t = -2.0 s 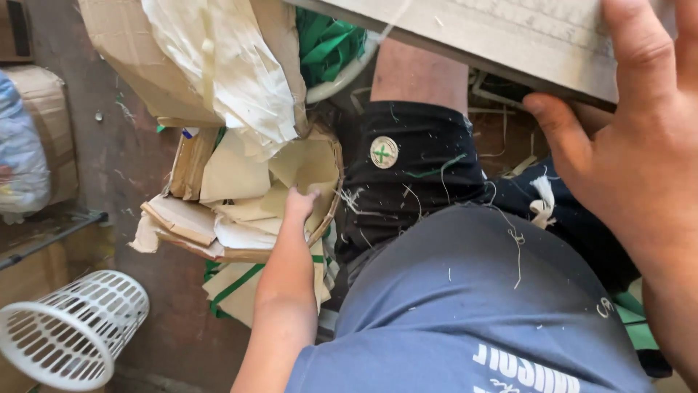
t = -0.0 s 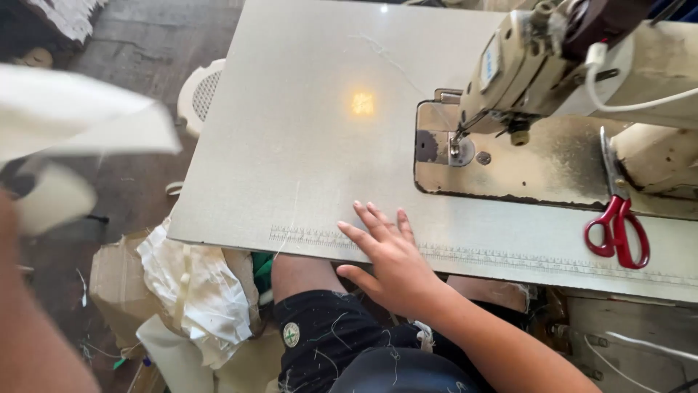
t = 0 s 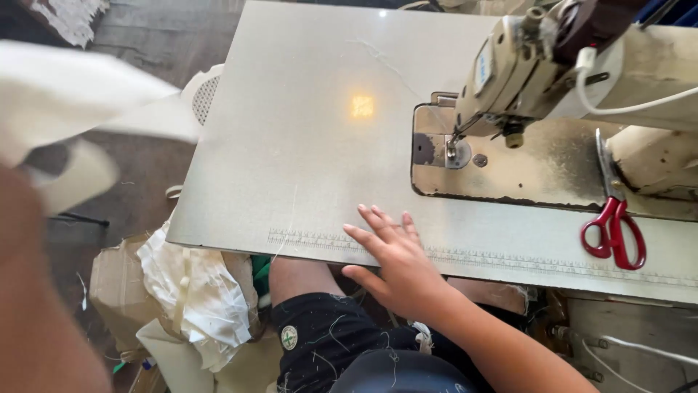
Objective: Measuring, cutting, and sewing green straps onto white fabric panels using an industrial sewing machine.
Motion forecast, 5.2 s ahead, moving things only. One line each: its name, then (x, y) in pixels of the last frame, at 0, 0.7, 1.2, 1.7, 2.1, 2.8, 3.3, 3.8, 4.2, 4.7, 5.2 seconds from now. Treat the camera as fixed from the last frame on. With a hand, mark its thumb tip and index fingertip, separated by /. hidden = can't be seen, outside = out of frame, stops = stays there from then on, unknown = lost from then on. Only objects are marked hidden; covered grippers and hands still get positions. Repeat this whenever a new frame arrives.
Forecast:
white fabric panel: (76, 109) (344, 222) (316, 249) (289, 192) (295, 174) (313, 201) (291, 145) (314, 216) (324, 210) (232, 242) (324, 204)
left hand: (21, 169)/(18, 164) (306, 200)/(280, 172) (277, 293)/(304, 292) (81, 91)/(107, 74) (286, 198)/(259, 158) (246, 244)/(235, 209) (128, 170)/(130, 170) (350, 178)/(343, 145) (381, 170)/(372, 159) (173, 216)/(175, 219) (376, 155)/(374, 154)
right hand: (344, 274)/(343, 226) (393, 214)/(401, 206) (389, 168)/(360, 117) (358, 140)/(384, 118) (362, 244)/(357, 204) (398, 231)/(401, 209) (439, 129)/(427, 125) (388, 269)/(391, 243) (416, 249)/(439, 206) (325, 270)/(317, 253) (406, 245)/(407, 236)

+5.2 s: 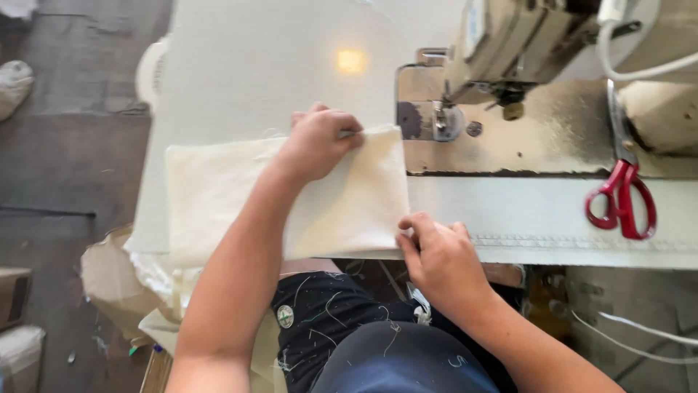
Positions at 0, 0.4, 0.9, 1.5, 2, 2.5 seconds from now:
white fabric panel: (305, 199) (305, 195) (282, 184) (311, 188) (292, 188) (290, 187)
left hand: (360, 137)/(358, 134) (364, 139)/(360, 136) (367, 142)/(369, 126) (331, 145)/(355, 111) (230, 155)/(221, 164) (235, 156)/(220, 160)
right hand: (397, 238)/(398, 228) (400, 239)/(396, 229) (400, 233)/(392, 208) (391, 250)/(391, 201) (388, 240)/(381, 193) (389, 243)/(386, 192)

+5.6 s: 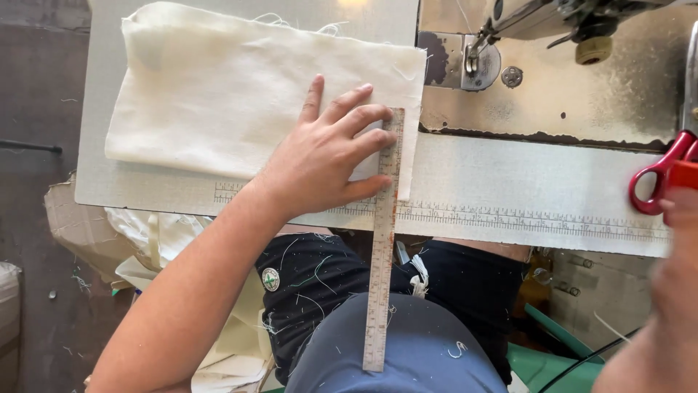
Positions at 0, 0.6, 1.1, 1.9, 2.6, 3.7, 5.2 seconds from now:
white fabric panel: (262, 100) (262, 100) (262, 100) (238, 118) (228, 143) (267, 195) (336, 188)
metal ruler: (383, 240) (381, 246) (378, 247) (369, 256) (368, 258) (455, 224) hidden
red marking chalk: (683, 175) (436, 112) (391, 110) (403, 107) (415, 103) outside hidden
left hand: (393, 181)/(393, 142) (392, 193)/(392, 145) (384, 194)/(383, 149) (374, 187)/(375, 157) (374, 184)/(366, 146) (413, 137)/(392, 108) (231, 13)/(236, 53)
right hand: (686, 188)/(692, 163) (438, 118)/(429, 105) (402, 107)/(389, 100) (394, 68)/(406, 55) (411, 114)/(404, 104) outside outside

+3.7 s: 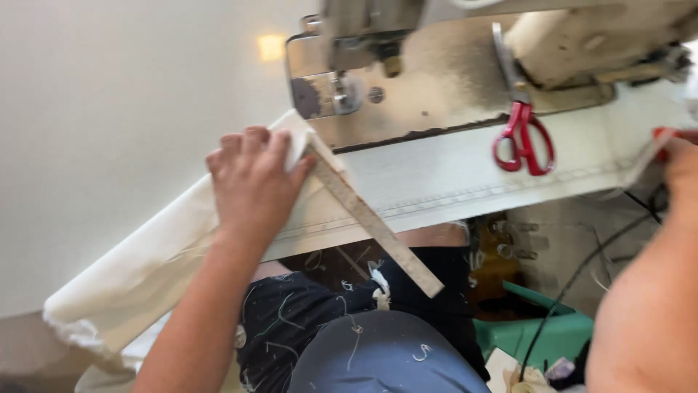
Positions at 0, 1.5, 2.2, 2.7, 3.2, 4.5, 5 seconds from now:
white fabric panel: (191, 246) (248, 216) (301, 195) (303, 191) (312, 171) stops
green strap: hidden hidden hidden hidden hidden (292, 357) (379, 299)
bundle of white fabric pieces: (105, 328) (105, 328) (105, 328) (105, 328) (105, 328) (105, 328) (105, 299)
left hand: (311, 159)/(286, 141) (97, 102)/(115, 132) (247, 179)/(205, 137) (241, 290)/(197, 211) (196, 301)/(180, 297) (191, 365)/(197, 342) (155, 331)/(145, 326)
right hand: (652, 127)/(683, 130) (619, 181)/(643, 161) (372, 163)/(371, 109) (363, 154)/(368, 102) (390, 147)/(384, 142) (410, 348)/(414, 344) unknown

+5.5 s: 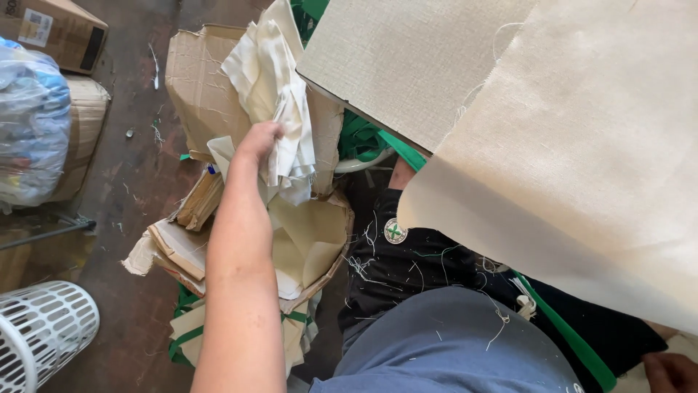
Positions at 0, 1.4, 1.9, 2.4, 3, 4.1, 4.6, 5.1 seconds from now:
white fabric panel: (589, 153) (589, 153) (589, 153) (589, 153) (589, 153) (544, 182) (522, 161) (524, 169)
green strap: (545, 311) (615, 237) (549, 257) outside outside outside outside outside
bundle of white fabric pieces: (275, 104) (328, 179) (328, 179) (328, 179) (328, 179) hidden hidden hidden
left hand: (282, 137)/(286, 137) (275, 240)/(274, 225) (234, 148)/(219, 144) outside outside outside outside outside

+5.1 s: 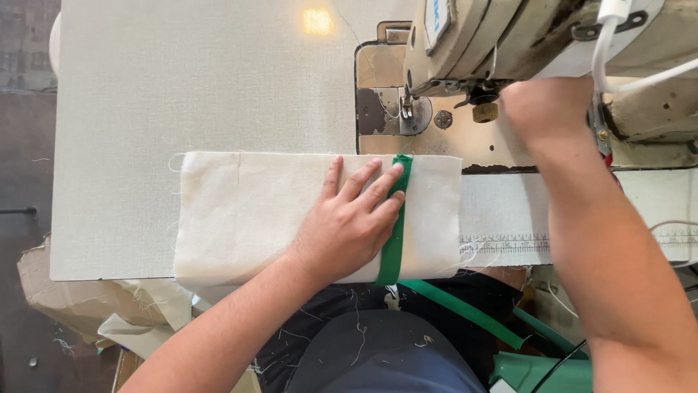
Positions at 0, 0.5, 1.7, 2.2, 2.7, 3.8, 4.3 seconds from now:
white fabric panel: (305, 218) (313, 218) (291, 217) (278, 213) (277, 210) (294, 212) (294, 210)
green strap: (392, 257) (397, 260) (377, 284) (417, 288) (414, 285) (378, 272) (378, 267)
red-handled scissors: (603, 147) (603, 147) (606, 185) (536, 276) (502, 259) (579, 109) (579, 109)
left hand: (395, 213)/(397, 200) (399, 214)/(401, 199) (394, 261)/(403, 227) (389, 273)/(403, 239) (390, 272)/(404, 237) (396, 239)/(396, 201) (391, 233)/(398, 199)
right hand: (529, 82)/(520, 73) (411, 147)/(406, 141) (598, 224)/(616, 203) (550, 314)/(576, 318) (505, 302)/(544, 296) (401, 153)/(392, 117) (422, 112)/(429, 113)

